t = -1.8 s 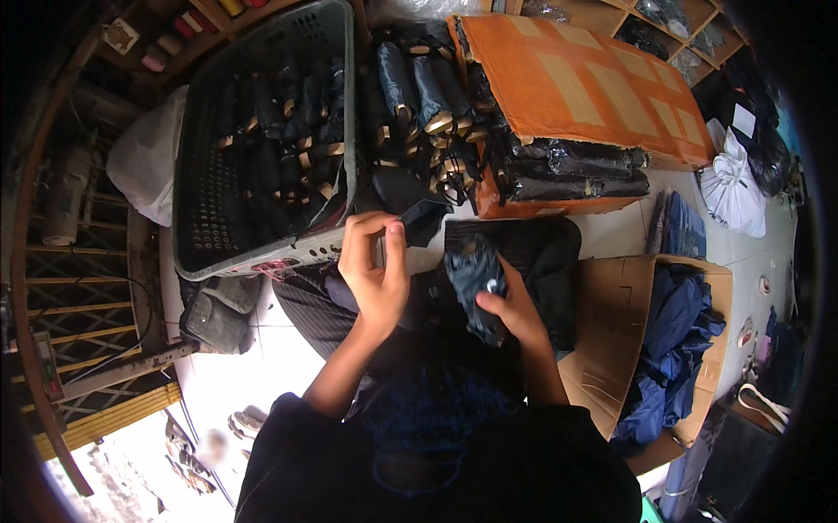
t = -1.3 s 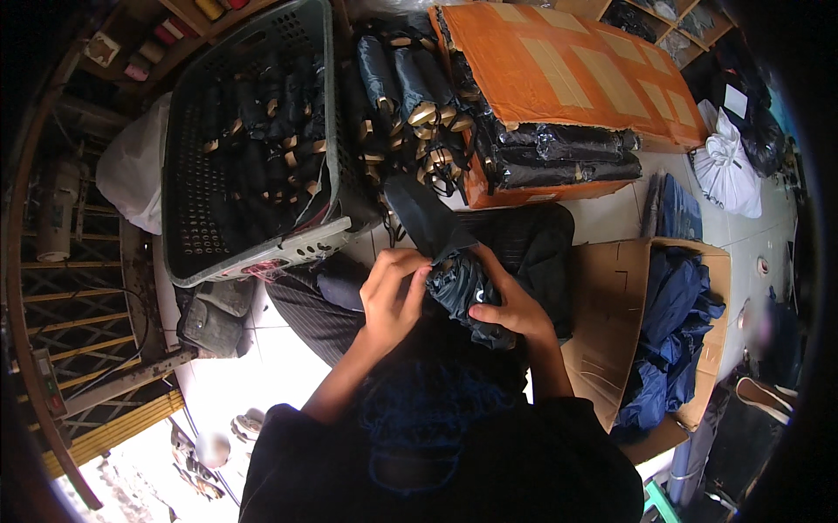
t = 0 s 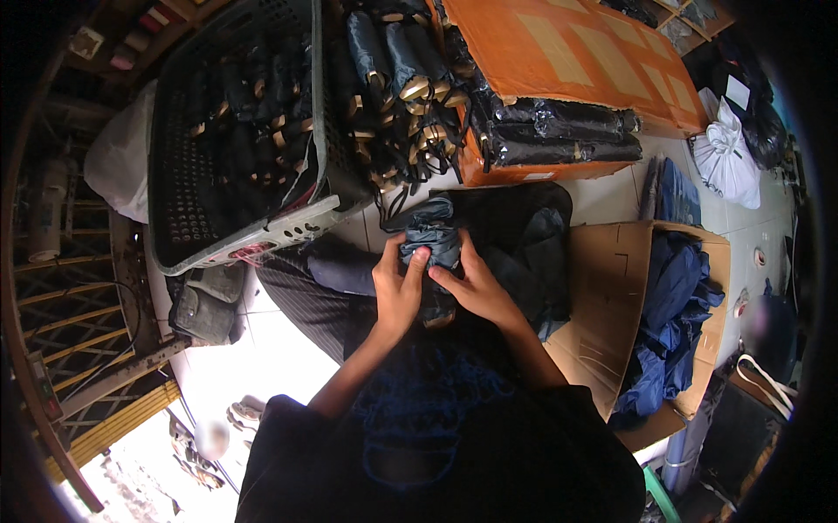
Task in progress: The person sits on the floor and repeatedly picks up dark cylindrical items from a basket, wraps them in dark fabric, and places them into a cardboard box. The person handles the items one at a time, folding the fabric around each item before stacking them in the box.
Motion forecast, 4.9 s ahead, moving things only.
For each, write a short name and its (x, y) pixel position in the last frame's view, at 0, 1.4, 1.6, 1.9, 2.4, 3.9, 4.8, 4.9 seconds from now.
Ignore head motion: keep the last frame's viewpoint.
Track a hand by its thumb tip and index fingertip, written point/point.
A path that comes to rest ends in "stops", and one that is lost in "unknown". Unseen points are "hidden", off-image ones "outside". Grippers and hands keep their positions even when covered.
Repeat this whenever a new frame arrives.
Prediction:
folded dark umbrella with wooden handle: (433, 268) (469, 288) (478, 296) (484, 301) (482, 296) (468, 269) stops
blue-grey fabric umbrella sleeve: (424, 216) (445, 228) (456, 229) (457, 231) (434, 239) (413, 196) (419, 195) (426, 200)
left hand: (426, 250)/(415, 236) (431, 261)/(435, 247) (434, 263)/(438, 251) (445, 269)/(443, 255) (446, 266)/(447, 256) (446, 257)/(442, 253) (446, 254)/(439, 224) (448, 261)/(442, 228)
right hand: (429, 271)/(439, 228) (459, 272)/(455, 263) (460, 285)/(458, 274) (471, 291)/(471, 276) (471, 283)/(476, 265) (459, 262)/(475, 232) (457, 267)/(479, 235) (455, 269)/(477, 235)

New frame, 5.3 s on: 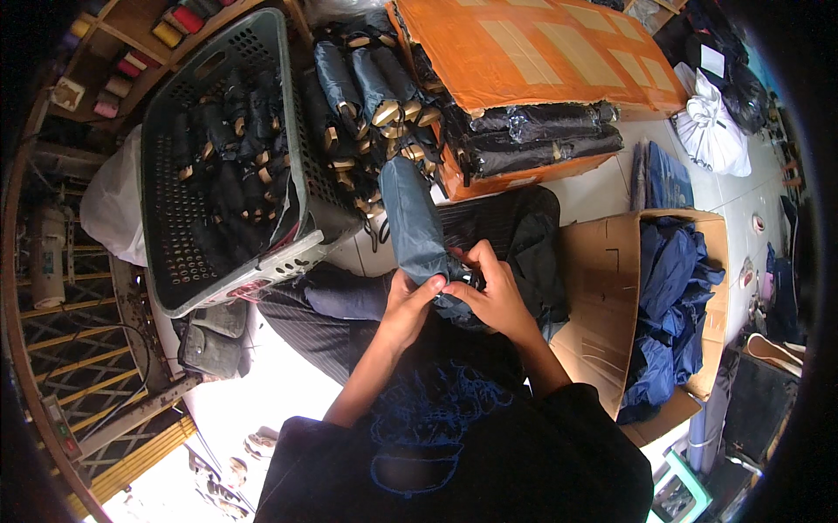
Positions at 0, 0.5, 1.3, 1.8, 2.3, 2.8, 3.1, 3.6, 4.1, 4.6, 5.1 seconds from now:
folded dark umbrella with wooden handle: (456, 298) (456, 308) (437, 326) (439, 341) (440, 330) (427, 311) (433, 315) (420, 291) (404, 294) (408, 291) (400, 268)
blue-grey fabric umbrella sleeve: (412, 222) (418, 222) (406, 231) (402, 254) (385, 261) (373, 228) (392, 229) (378, 202) (354, 217) (366, 222) (363, 205)
left hand: (444, 276)/(437, 247) (450, 282)/(443, 261) (424, 261)/(435, 259) (428, 290)/(432, 284) (427, 296)/(432, 288) (423, 284)/(430, 261) (436, 284)/(441, 263) (414, 247)/(425, 239) (394, 275)/(407, 245) (410, 269)/(407, 258) (398, 240)/(412, 233)
right hand: (443, 286)/(463, 259) (460, 274)/(461, 250) (428, 300)/(433, 267) (431, 320)/(451, 293) (432, 326)/(437, 291) (436, 273)/(415, 263) (439, 272)/(425, 264) (410, 299)/(417, 255) (421, 282)/(403, 249) (420, 271)/(402, 287) (404, 286)/(402, 274)

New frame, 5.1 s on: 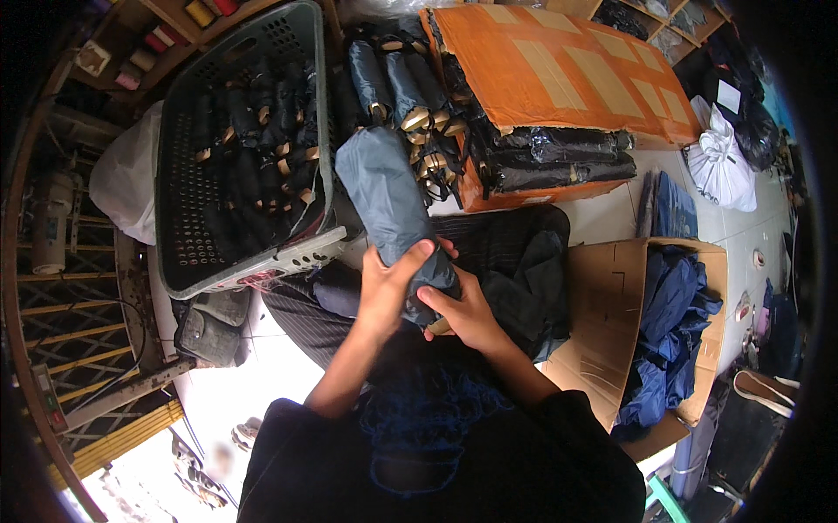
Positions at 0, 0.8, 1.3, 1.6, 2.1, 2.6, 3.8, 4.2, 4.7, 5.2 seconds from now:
folded dark umbrella with wooden handle: (419, 272) (423, 264) (408, 261) (418, 228) (425, 235) (430, 227) (404, 235) (400, 227) (407, 229) (417, 115)
blue-grey fabric umbrella sleeve: (390, 207) (400, 214) (382, 233) (404, 199) (416, 213) (425, 201) (393, 216) (392, 214) (402, 220) (416, 105)
left hand: (422, 244)/(434, 238) (411, 228)/(443, 232) (409, 260)/(423, 248) (421, 271)/(403, 248) (420, 262)/(423, 253) (432, 266)/(426, 252) (427, 240)/(433, 239) (409, 235)/(423, 228) (435, 255)/(425, 245) (415, 259)/(411, 222)
right hand: (420, 290)/(418, 278) (433, 290)/(429, 281) (417, 298)/(417, 265) (420, 265)/(430, 245) (429, 277)/(444, 249) (432, 274)/(441, 246) (423, 285)/(420, 281) (420, 283)/(417, 267) (439, 276)/(435, 253) (434, 125)/(432, 127)

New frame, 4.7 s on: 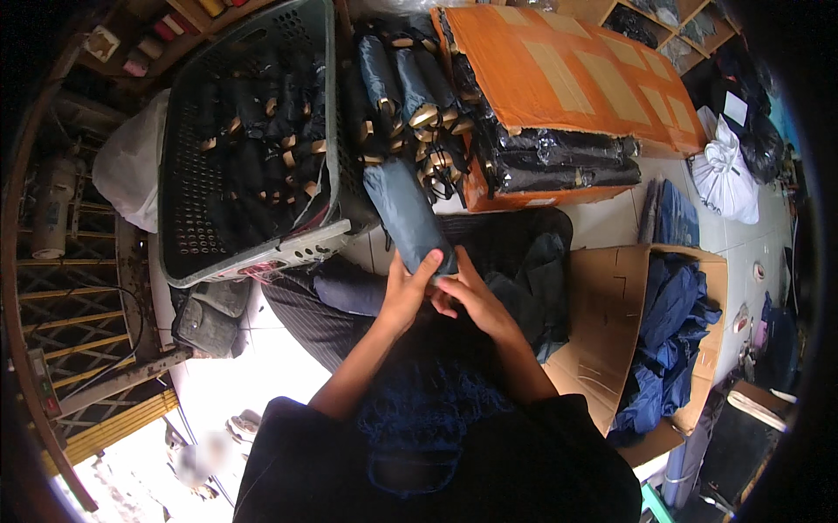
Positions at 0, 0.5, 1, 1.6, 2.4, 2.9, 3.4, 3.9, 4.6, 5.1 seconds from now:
folded dark umbrella with wooden handle: (412, 225) (428, 113) (414, 40) (420, 46) stops
blue-grey fabric umbrella sleeve: (407, 216) (427, 102) (417, 35) stops
blue-grey fabric umbrella sleeve: hidden hidden (501, 297) (541, 262) (447, 272) (416, 298) (385, 319) (375, 318) (383, 305) (384, 314)
left hand: (439, 253)/(429, 242) (419, 256)/(416, 219) (407, 280)/(420, 269) (454, 283)/(459, 273) (429, 267)/(434, 271) (393, 265)/(393, 268) (390, 267)/(385, 267) (381, 274)/(375, 272) (389, 277)/(385, 272) (368, 250)/(362, 254)
right hand: (442, 273)/(438, 251) (444, 123)/(442, 125) (430, 70)/(442, 67) (498, 294)/(505, 282) (469, 263)/(476, 251) (434, 270)/(446, 273) (422, 276)/(427, 265) (407, 298)/(405, 267) (412, 284)/(407, 253) (405, 296)/(403, 276)

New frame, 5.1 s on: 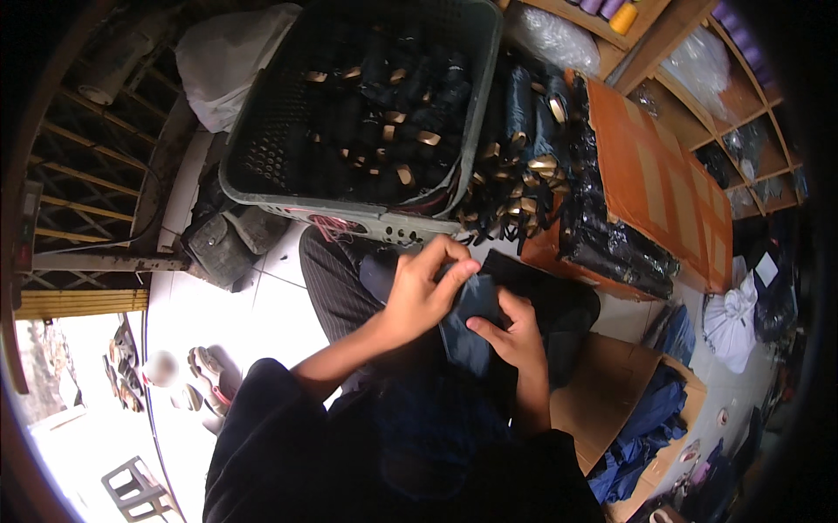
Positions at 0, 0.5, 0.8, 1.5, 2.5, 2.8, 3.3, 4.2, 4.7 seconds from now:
blue-grey fabric umbrella sleeve: (469, 324) (494, 276) (502, 285) (496, 266) (482, 311) (496, 300) (479, 291) (486, 292) (473, 280)
folded dark umbrella with wooden handle: hidden (383, 179) (393, 179) (437, 120) (532, 337) (498, 362) (494, 365) (499, 357) (499, 353)
left hand: (473, 260)/(463, 260) (378, 192)/(415, 160) (374, 205)/(425, 168) (429, 163)/(399, 138) (469, 297)/(478, 290) (483, 308)/(485, 302) (488, 329)/(480, 322) (473, 321)/(483, 310) (488, 313)/(481, 310)
right hand: (471, 313)/(475, 295) (506, 284)/(506, 266) (515, 295)/(522, 271) (531, 285)/(494, 270) (541, 329)/(518, 315) (501, 349)/(491, 336) (493, 354)/(488, 336) (491, 344)/(497, 328) (483, 347)/(499, 330)

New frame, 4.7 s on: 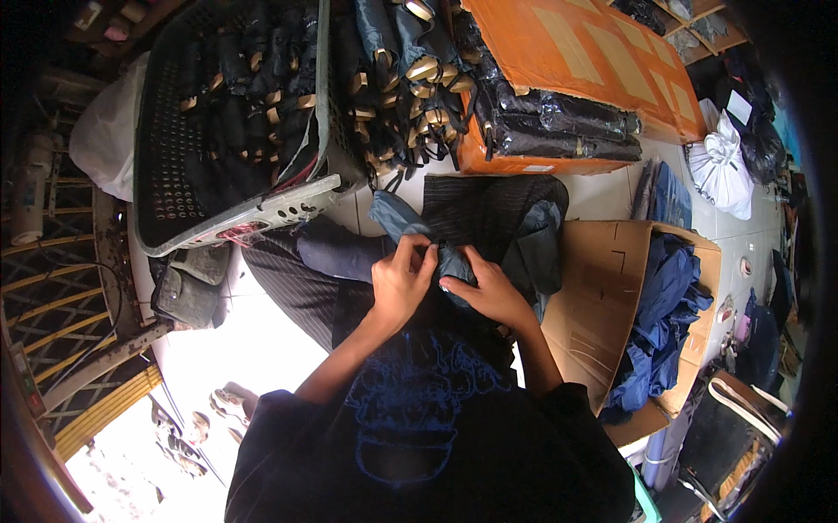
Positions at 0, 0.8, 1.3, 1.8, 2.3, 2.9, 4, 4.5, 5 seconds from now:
blue-grey fabric umbrella sleeve: (401, 220) (403, 203) (405, 189) (391, 186) (384, 187) (389, 201) (375, 191) (378, 191) (416, 176)
folded dark umbrella with wooden handle: (465, 282) (469, 273) (452, 274) (442, 274) (443, 270) (450, 261) (437, 255) (439, 258) (443, 221)
left hand: (431, 247)/(423, 247) (445, 260)/(445, 256) (411, 215)/(417, 205) (421, 226)/(427, 219) (409, 226)/(422, 223) (439, 253)/(449, 240) (452, 251)/(442, 232) (430, 262)/(439, 220) (480, 252)/(467, 227)
right hand: (444, 283)/(457, 258) (449, 274)/(468, 240) (435, 271)/(442, 242) (439, 280)/(436, 256) (495, 236)/(439, 246) (541, 235)/(513, 236) (436, 285)/(458, 242) (449, 280)/(466, 253) (505, 249)/(478, 220)

